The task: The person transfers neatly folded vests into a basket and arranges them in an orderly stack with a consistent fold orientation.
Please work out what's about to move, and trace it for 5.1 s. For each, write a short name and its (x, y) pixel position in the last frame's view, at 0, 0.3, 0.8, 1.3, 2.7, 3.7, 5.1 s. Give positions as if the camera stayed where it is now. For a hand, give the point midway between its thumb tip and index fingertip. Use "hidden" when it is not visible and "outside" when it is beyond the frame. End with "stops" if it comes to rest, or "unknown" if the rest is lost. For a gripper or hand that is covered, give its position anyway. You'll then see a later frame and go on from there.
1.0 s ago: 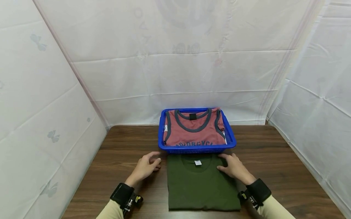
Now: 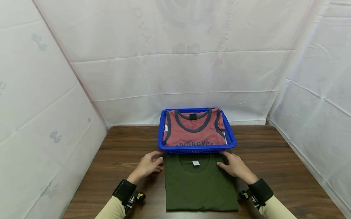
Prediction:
left hand: (157, 157) (157, 157) (161, 157) (163, 156) (170, 166) (170, 172) (167, 168)
right hand: (214, 160) (218, 159) (215, 160) (212, 160) (210, 164) (214, 166) (222, 166)

